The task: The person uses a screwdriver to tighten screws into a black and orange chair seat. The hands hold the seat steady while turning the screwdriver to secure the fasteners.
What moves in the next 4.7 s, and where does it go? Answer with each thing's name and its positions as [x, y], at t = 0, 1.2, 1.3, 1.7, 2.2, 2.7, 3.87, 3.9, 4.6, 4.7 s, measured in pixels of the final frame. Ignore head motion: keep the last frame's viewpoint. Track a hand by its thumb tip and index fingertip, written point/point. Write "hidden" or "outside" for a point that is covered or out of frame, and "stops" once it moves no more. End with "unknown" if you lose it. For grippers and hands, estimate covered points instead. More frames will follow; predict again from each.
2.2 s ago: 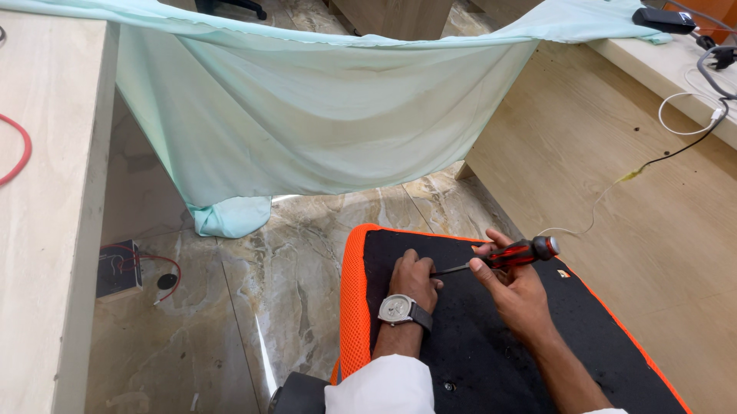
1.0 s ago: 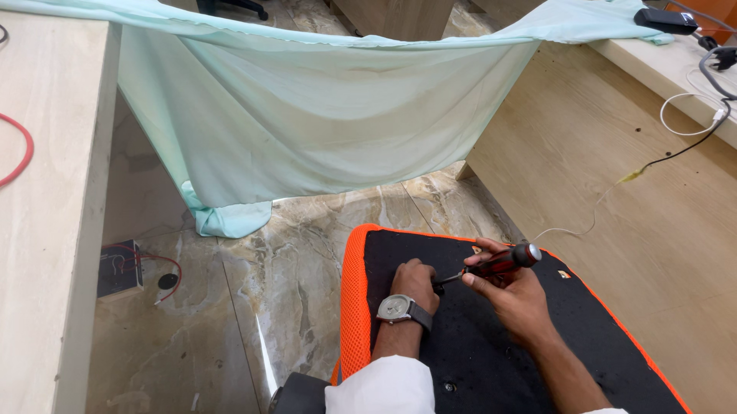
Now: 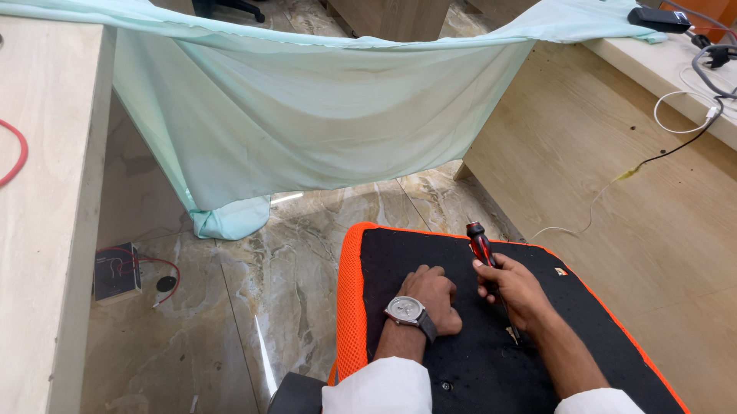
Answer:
red and black screwdriver: [491, 274] [588, 298] [586, 295] [579, 291] [500, 308] [487, 286] [503, 250] [502, 250] [498, 248] [496, 248]
black and orange chair seat: [484, 336] [477, 333] [475, 334] [468, 330] [488, 317] [471, 299] [474, 293] stops
left hand: [443, 313]/[450, 303] [501, 308]/[512, 299] [500, 309]/[509, 300] [478, 296]/[491, 288] [387, 251]/[384, 243] [437, 281]/[442, 275] [451, 289]/[463, 286] [450, 288]/[463, 286] [458, 286]/[458, 285] [460, 299]/[460, 294]
right hand: [476, 264]/[479, 270] [564, 280]/[568, 288] [566, 283]/[569, 291] [558, 281]/[562, 289] [480, 316]/[479, 297] [472, 287]/[488, 279] [494, 254]/[500, 240] [495, 253]/[500, 240] [490, 252]/[495, 241] [488, 252]/[493, 237]

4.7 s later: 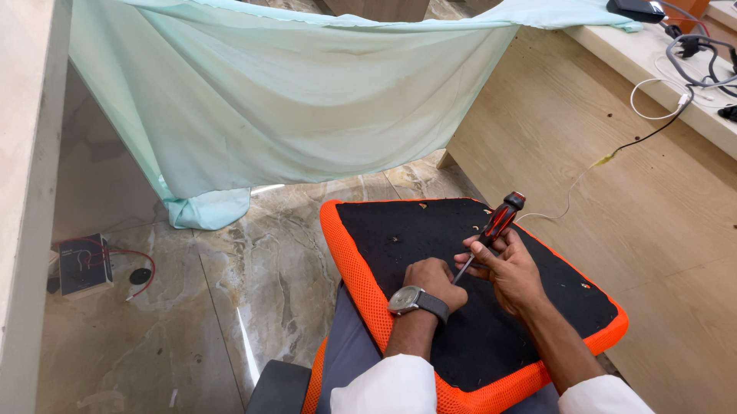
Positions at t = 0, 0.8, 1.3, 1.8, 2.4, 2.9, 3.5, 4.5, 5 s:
red and black screwdriver: [486, 239] [475, 240] [491, 251] [481, 249] [487, 247] [490, 251] [489, 248] [510, 257] [507, 261]
left hand: [450, 291]/[449, 286] [448, 290]/[448, 286] [451, 302]/[453, 291] [454, 302]/[453, 299] [447, 296]/[445, 286] [466, 296]/[459, 296] [464, 287]/[464, 287] [473, 294]/[463, 291] [461, 309]/[455, 294]
right hand: [478, 243]/[483, 228] [474, 251]/[465, 232] [479, 224]/[483, 241] [468, 249]/[466, 247] [487, 259]/[478, 229] [485, 267]/[486, 229] [491, 264]/[485, 225] [500, 261]/[497, 243] [493, 264]/[492, 250]

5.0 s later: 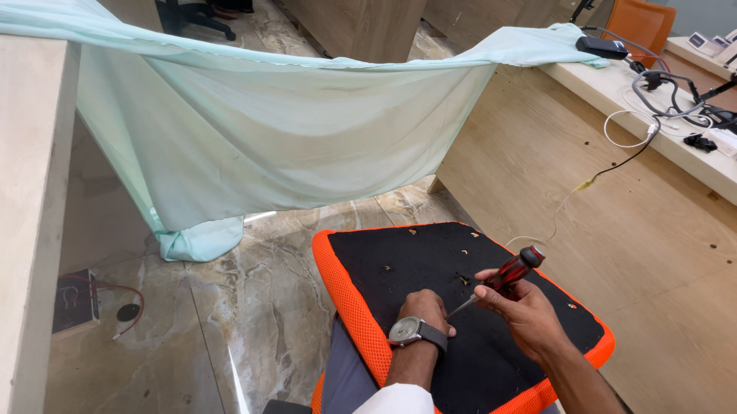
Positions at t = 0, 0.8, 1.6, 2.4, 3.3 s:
red and black screwdriver: [493, 285] [482, 276] [479, 272] stops
left hand: [450, 334]/[444, 318] [453, 321]/[446, 310] [446, 323]/[441, 311] [437, 326]/[436, 312] [439, 322]/[439, 310]
right hand: [479, 289]/[479, 274] [479, 290]/[480, 255] [473, 284]/[468, 257] [475, 280]/[470, 255] [459, 278]/[462, 264]

